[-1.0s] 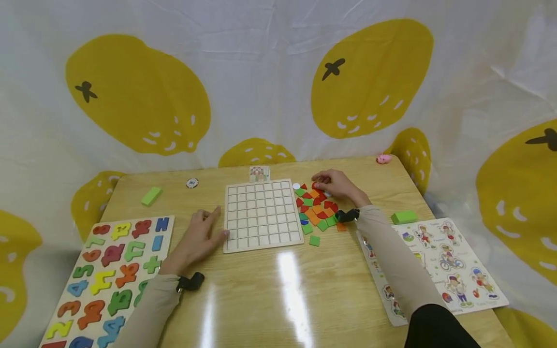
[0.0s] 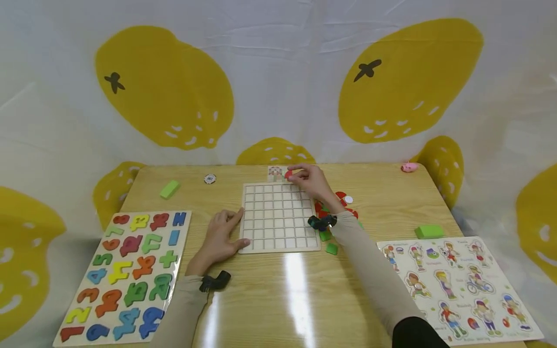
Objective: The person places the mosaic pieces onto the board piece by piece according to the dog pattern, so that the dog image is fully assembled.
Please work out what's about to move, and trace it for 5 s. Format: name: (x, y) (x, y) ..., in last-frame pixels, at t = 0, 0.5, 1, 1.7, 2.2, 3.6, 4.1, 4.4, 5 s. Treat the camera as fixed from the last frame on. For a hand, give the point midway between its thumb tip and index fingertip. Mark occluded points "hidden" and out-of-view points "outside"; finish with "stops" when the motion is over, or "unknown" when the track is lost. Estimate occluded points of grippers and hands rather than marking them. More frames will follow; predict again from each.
red quarter-circle tile: (289, 175) (261, 188) stops
orange square tile: (334, 199) (334, 199) (334, 199) (334, 199) (322, 183) (268, 189) stops
red quarter-circle tile: hidden hidden hidden hidden hidden hidden (339, 195) (318, 173) (278, 187)
right hand: (289, 173) (260, 187) (258, 189) (333, 196) (319, 184) (317, 180) (340, 194) (317, 177) (278, 189)

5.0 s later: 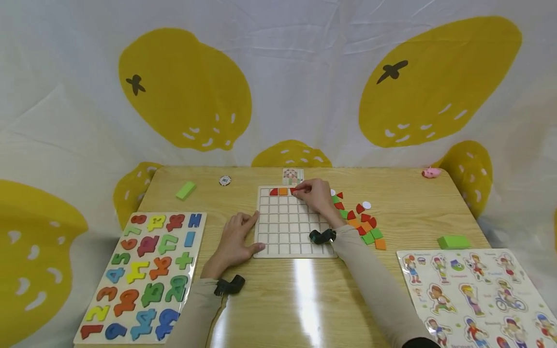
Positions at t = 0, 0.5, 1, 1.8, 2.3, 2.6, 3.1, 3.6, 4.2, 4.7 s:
red quarter-circle tile: hidden hidden hidden (340, 204) (309, 192) (277, 193) (263, 202) stops
right hand: (293, 192) (290, 194) (336, 194) (340, 207) (307, 194) (276, 197) (262, 201) (263, 200) (334, 197) (335, 205)

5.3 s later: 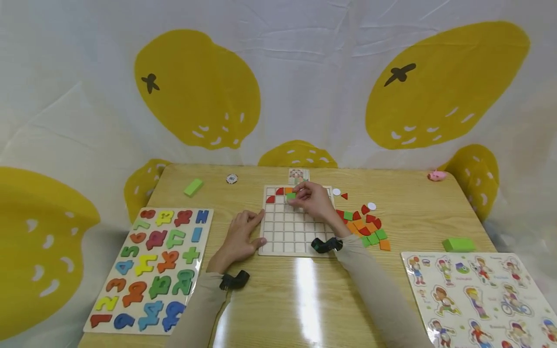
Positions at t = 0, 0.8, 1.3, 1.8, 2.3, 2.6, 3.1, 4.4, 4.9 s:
green square tile: (292, 196) (269, 206) stops
red quarter-circle tile: (340, 214) (340, 214) (341, 214) (342, 214) (305, 203) (274, 213) (269, 216) stops
right hand: (291, 198) (269, 208) (319, 204) (341, 214) (304, 205) (275, 214) (269, 216) (337, 193) (330, 183)

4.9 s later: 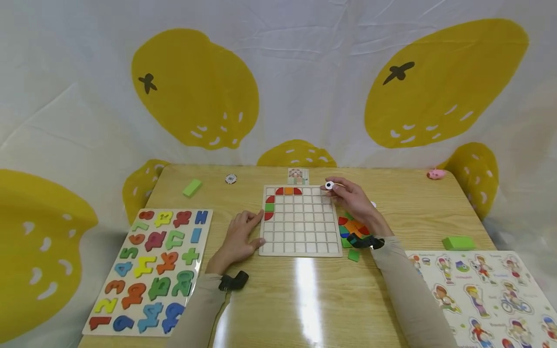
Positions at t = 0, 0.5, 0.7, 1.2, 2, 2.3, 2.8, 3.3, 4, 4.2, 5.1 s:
round white eye tile: (329, 185) (297, 192) (289, 193) (278, 198) stops
round white eye tile: (373, 204) (373, 204) (373, 204) (373, 204) (373, 204) (373, 204) (373, 204) (372, 205) (370, 205) (371, 207) (332, 192)
right hand: (330, 183) (297, 191) (288, 190) (279, 195) (276, 197) (275, 198) (277, 197) (363, 194) (369, 205) (371, 207) (332, 193)

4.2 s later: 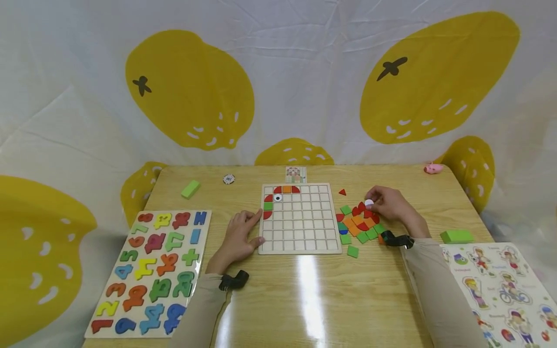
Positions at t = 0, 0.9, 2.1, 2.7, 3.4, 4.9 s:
round white eye tile: (369, 203) (330, 190) (295, 197) stops
red triangle tile: (342, 192) (342, 192) (342, 192) (342, 192) (321, 186) (287, 198)
right hand: (369, 203) (330, 190) (297, 197) (334, 188) (320, 188) (307, 193)

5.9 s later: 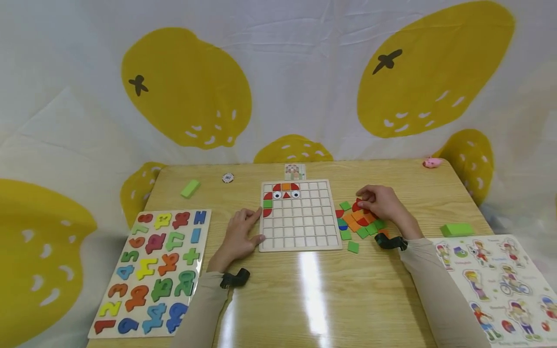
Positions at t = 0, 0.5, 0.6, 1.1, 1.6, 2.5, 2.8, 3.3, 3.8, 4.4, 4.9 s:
red quarter-circle tile: (359, 202) (358, 201) (356, 198) (327, 194) (298, 203) stops
red quarter-circle tile: (356, 208) (356, 208) (356, 208) (356, 208) (356, 208) (356, 208) (355, 207) (353, 207) (320, 197) (297, 210) (296, 211)
right hand: (358, 200) (359, 201) (356, 199) (328, 198) (296, 206) (301, 203) (347, 201) (352, 206) (318, 196) (297, 210) (300, 208)

